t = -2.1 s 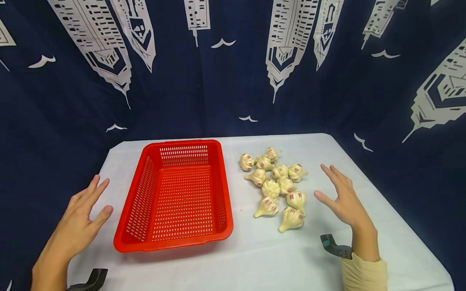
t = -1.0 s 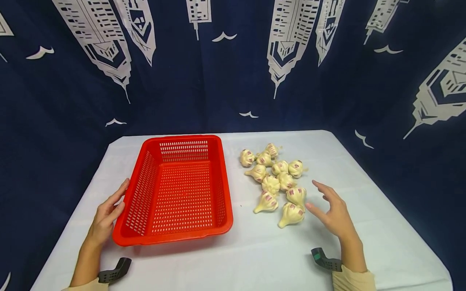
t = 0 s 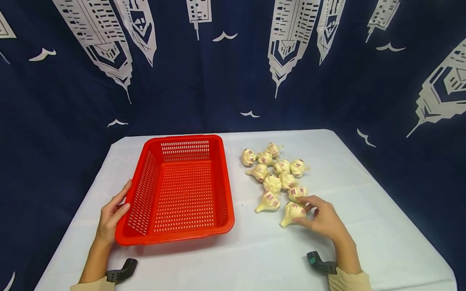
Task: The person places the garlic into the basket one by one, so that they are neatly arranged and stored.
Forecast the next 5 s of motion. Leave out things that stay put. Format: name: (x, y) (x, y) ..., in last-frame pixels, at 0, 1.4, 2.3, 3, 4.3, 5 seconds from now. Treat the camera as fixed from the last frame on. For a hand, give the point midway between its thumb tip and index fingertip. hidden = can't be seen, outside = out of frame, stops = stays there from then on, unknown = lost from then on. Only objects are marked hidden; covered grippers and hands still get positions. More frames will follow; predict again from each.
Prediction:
garlic bulb: (294, 213) (297, 209) (289, 191) (277, 180) (238, 164) (215, 161)
right hand: (300, 210) (300, 208) (293, 189) (283, 175) (246, 161) (224, 159)

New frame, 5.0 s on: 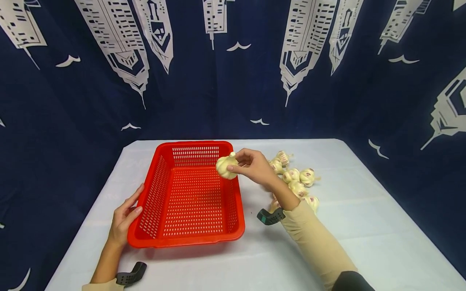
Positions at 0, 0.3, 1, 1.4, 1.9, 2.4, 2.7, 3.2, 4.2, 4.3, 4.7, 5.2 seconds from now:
garlic bulb: (226, 167) (218, 164) (194, 160) (188, 160) (182, 161) (181, 169) (179, 173) (177, 173) (184, 172) stops
right hand: (235, 165) (227, 162) (203, 158) (194, 158) (188, 159) (188, 167) (185, 171) (185, 168) (193, 163) (194, 161) (200, 155) (206, 159)

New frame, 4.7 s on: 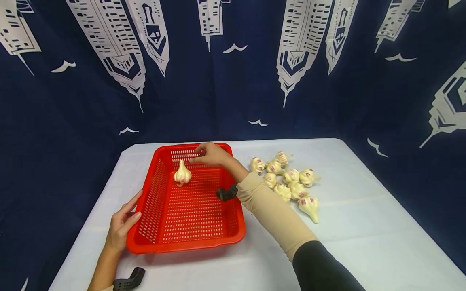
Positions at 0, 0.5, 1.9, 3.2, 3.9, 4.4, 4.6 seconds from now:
right hand: (198, 158) (204, 161) (242, 166) (282, 183) (287, 202) (285, 214) (285, 215)

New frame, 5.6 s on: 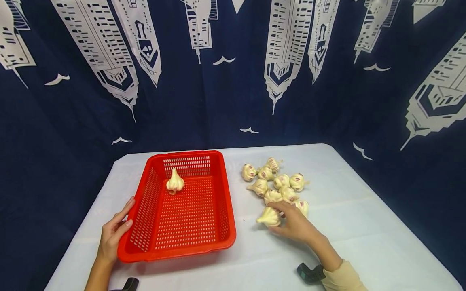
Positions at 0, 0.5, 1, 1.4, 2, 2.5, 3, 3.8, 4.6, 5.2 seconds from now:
garlic bulb: (270, 216) (271, 210) (270, 205) (268, 201) (264, 195) (257, 191) (251, 185) (236, 175) (217, 164) (204, 160)
right hand: (273, 216) (274, 209) (273, 204) (271, 201) (269, 195) (262, 190) (256, 184) (240, 175) (222, 163) (210, 159)

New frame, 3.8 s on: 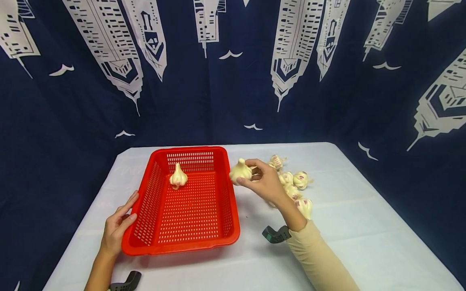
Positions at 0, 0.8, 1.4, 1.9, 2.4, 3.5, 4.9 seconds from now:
garlic bulb: (241, 172) (222, 160) (209, 156) (199, 155) (186, 153) (190, 168) (190, 173)
right hand: (245, 172) (227, 160) (215, 155) (204, 155) (191, 153) (197, 168) (197, 154)

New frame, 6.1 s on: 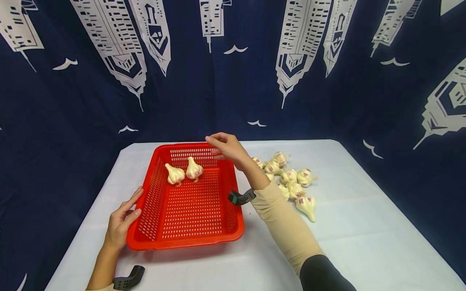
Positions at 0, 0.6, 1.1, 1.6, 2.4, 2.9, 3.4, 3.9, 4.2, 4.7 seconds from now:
garlic bulb: (306, 205) (306, 205) (306, 205) (306, 205) (306, 205) (306, 205) (306, 205) (307, 208) (309, 207) (315, 194)
right hand: (212, 140) (229, 141) (248, 147) (264, 155) (302, 168) (318, 185) (316, 199) (312, 204) (314, 203) (319, 190)

